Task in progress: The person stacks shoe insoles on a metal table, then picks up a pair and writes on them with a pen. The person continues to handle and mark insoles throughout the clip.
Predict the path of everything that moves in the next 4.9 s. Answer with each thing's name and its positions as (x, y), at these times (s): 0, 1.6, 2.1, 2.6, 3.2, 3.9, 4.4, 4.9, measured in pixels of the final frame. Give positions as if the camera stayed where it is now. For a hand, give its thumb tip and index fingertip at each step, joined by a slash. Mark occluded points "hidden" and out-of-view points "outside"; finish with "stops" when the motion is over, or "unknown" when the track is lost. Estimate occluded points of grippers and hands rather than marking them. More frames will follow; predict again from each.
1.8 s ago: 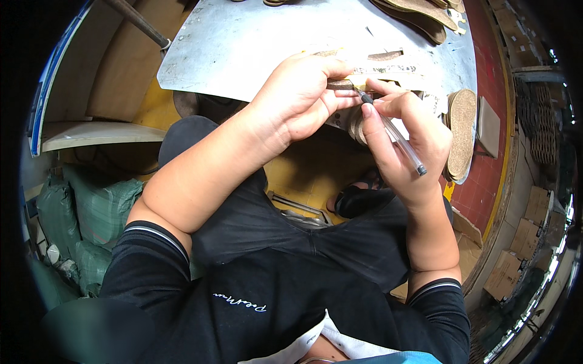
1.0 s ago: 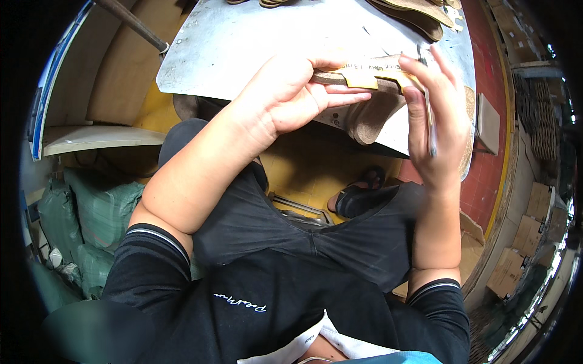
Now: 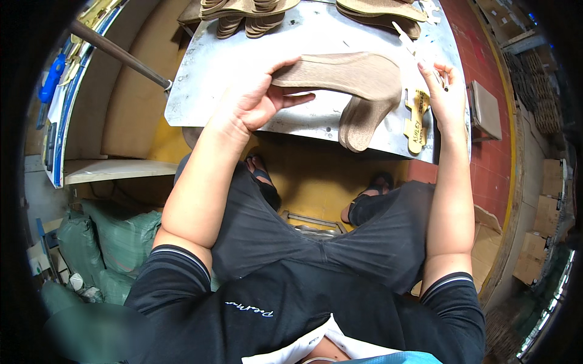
clear ballpoint pen: (439, 76) (406, 103) (389, 91) (464, 81) (476, 81) (477, 80) (472, 77) (422, 82)
yellow marking template: (408, 42) (347, 139) (348, 123) (427, 76) (441, 82) (441, 80) (435, 80) (377, 94)
brown insole: (339, 74) (358, 165) (355, 119) (347, 106) (367, 94) (385, 93) (397, 116) (397, 116)
brown insole: (367, 116) (367, 116) (367, 116) (367, 116) (376, 119) (386, 121) (410, 134) (410, 134)
brown insole: (347, 118) hidden hidden hidden hidden hidden (366, 95) (357, 93)
left hand: (292, 56)/(299, 59) (340, 97)/(369, 107) (360, 114)/(353, 90) (347, 78)/(342, 70) (366, 111)/(348, 65) (394, 94)/(367, 69) (362, 109)/(348, 69) (360, 82)/(366, 59)
right hand: (418, 64)/(433, 65) (378, 144)/(392, 79) (363, 96)/(380, 77) (456, 70)/(458, 68) (468, 71)/(470, 69) (469, 69)/(472, 66) (464, 67)/(467, 64) (409, 77)/(411, 63)

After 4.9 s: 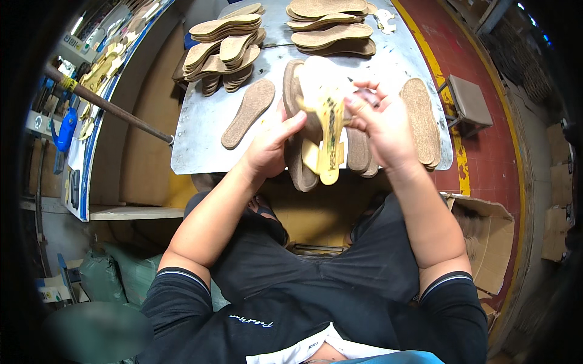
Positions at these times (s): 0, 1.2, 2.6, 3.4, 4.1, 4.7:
clear ballpoint pen: (366, 96) (357, 109) (358, 111) (364, 117) (357, 131) (358, 135)
yellow marking template: (328, 120) (308, 150) (319, 148) (305, 139) (316, 134) (313, 135)
brown insole: (297, 126) (300, 144) (314, 144) (306, 132) (313, 130) (311, 131)
left hand: (302, 115)/(314, 92) (309, 127)/(326, 115) (325, 152)/(333, 142) (307, 136)/(315, 117) (298, 151)/(314, 134) (295, 151)/(308, 137)
right hand: (350, 96)/(354, 83) (366, 86)/(355, 87) (325, 111)/(325, 113) (386, 77)/(344, 95) (329, 129)/(333, 116) (327, 132)/(334, 124)

